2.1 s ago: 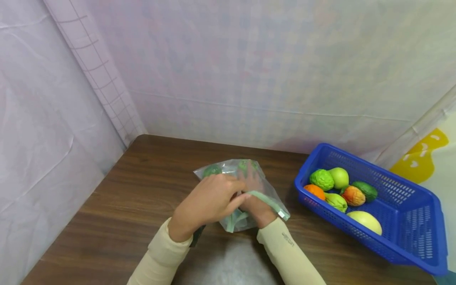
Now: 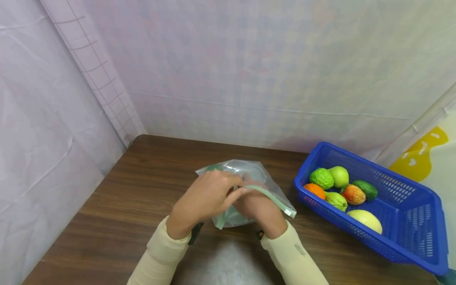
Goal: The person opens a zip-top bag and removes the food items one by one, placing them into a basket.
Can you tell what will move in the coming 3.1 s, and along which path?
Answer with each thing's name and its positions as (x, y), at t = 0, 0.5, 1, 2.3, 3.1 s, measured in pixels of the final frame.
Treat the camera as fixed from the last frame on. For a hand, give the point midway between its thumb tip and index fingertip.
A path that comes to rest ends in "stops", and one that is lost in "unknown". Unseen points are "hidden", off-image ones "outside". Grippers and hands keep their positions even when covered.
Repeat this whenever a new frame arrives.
bumpy bright green fruit: hidden (235, 199) (233, 201) (247, 211) (298, 191)
left hand: (241, 192) (238, 188) (237, 185) stops
right hand: (233, 194) (227, 197) (231, 204) (236, 211) (288, 196)

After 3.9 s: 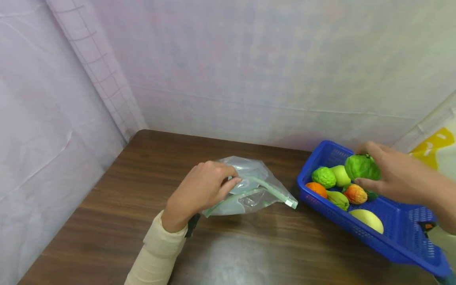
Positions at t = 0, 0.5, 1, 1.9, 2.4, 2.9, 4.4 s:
bumpy bright green fruit: (362, 169) (370, 184) (376, 201) (376, 208) (376, 212) stops
right hand: (350, 168) (364, 182) (365, 196) unknown

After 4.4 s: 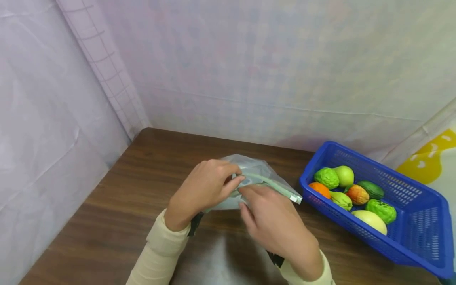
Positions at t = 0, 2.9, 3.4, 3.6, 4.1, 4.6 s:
left hand: (240, 179) (252, 196) (252, 193) (254, 191) (248, 185) (243, 180)

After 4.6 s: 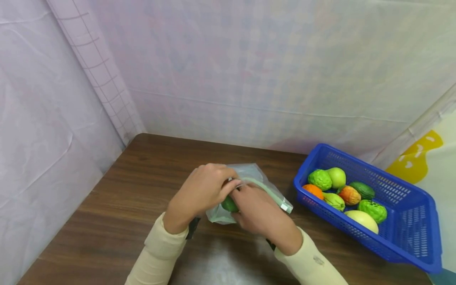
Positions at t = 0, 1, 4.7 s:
dark green avocado: (231, 203) (260, 211) (389, 207)
right hand: (228, 202) (248, 210) (391, 182)

